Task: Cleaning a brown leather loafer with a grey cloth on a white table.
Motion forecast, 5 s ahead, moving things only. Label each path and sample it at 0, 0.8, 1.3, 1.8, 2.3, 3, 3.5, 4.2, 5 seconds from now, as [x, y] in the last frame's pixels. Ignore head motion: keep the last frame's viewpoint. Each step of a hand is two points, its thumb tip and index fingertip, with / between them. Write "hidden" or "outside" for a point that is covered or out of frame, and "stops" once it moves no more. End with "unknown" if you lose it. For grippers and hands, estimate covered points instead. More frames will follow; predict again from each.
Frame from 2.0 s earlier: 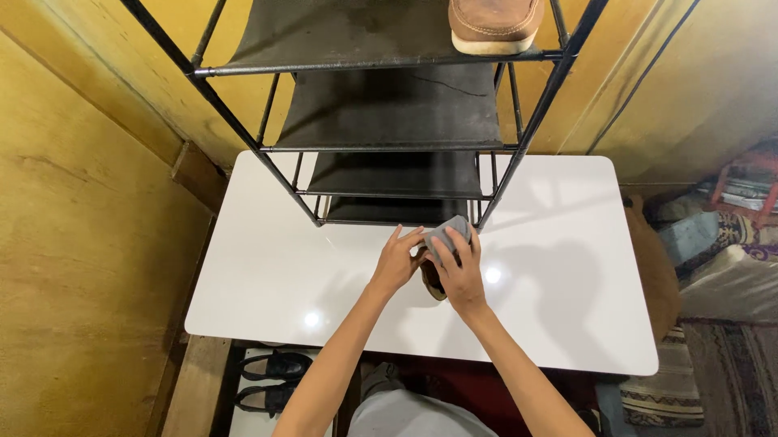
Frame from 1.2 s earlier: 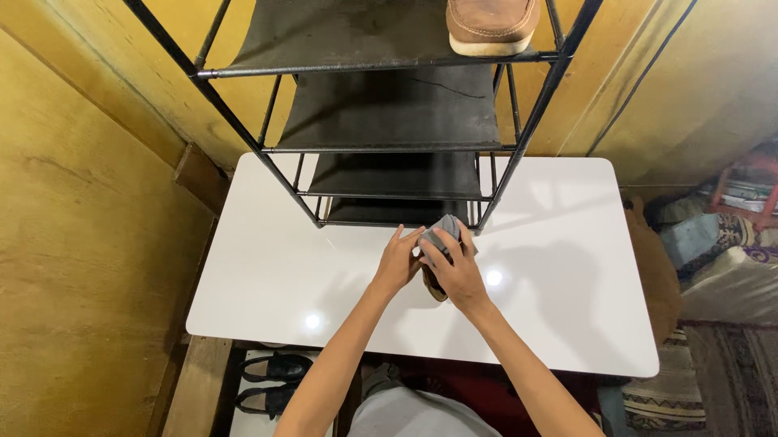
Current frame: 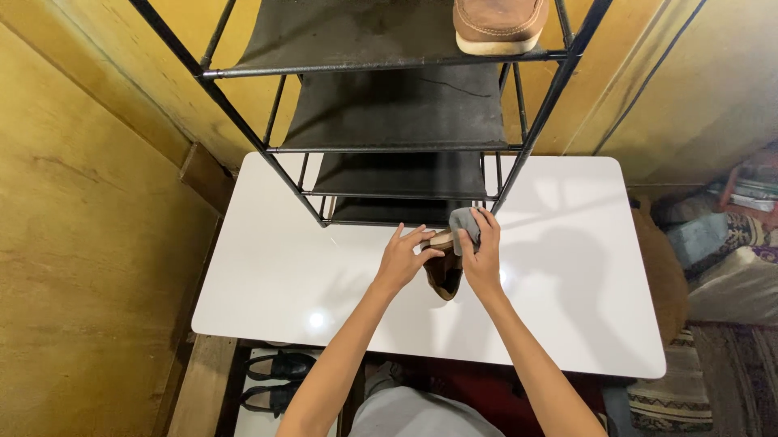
grey cloth: [464, 227] [466, 227] [443, 238] [468, 229] [459, 229] [451, 231] [457, 232] [469, 228] [462, 234]
left hand: [441, 253]/[432, 237] [441, 254]/[434, 235] [424, 256]/[430, 232] [443, 255]/[436, 237] [440, 254]/[431, 239] [434, 250]/[434, 239] [433, 253]/[436, 238] [443, 255]/[439, 243] [441, 257]/[437, 244]
right hand: [458, 234]/[468, 211] [462, 234]/[472, 210] [438, 264]/[428, 241] [463, 234]/[478, 213] [451, 240]/[458, 216] [445, 252]/[442, 231] [450, 242]/[464, 217] [467, 229]/[478, 211] [459, 237]/[474, 217]

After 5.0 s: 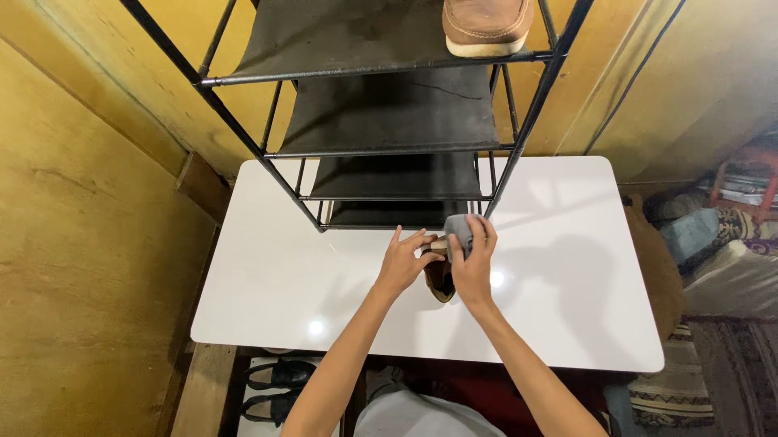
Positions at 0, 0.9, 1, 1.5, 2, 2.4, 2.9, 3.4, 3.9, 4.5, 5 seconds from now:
grey cloth: [458, 233] [457, 233] [449, 236] [467, 228] [448, 235] [468, 230] [444, 239] [472, 233] [449, 232] [444, 237] [472, 232]
right hand: [455, 236]/[470, 217] [446, 240]/[470, 215] [436, 249]/[455, 222] [458, 231]/[474, 210] [439, 250]/[452, 222] [458, 238]/[474, 214] [432, 260]/[434, 234] [470, 233]/[482, 217] [439, 250]/[448, 225] [437, 257]/[442, 230] [467, 236]/[481, 215]

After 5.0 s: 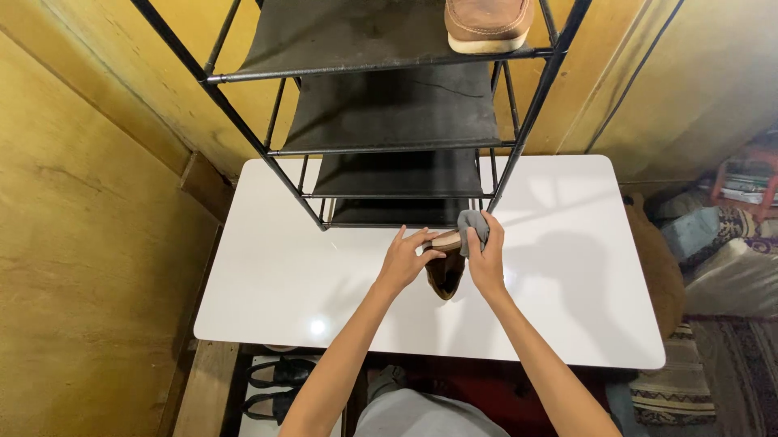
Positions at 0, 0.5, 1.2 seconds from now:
grey cloth: [473, 228] [443, 237] [449, 232]
left hand: [442, 256]/[436, 236] [425, 255]/[428, 230] [428, 251]/[429, 236]
right hand: [468, 232]/[481, 211] [437, 258]/[435, 234] [448, 245]/[459, 221]

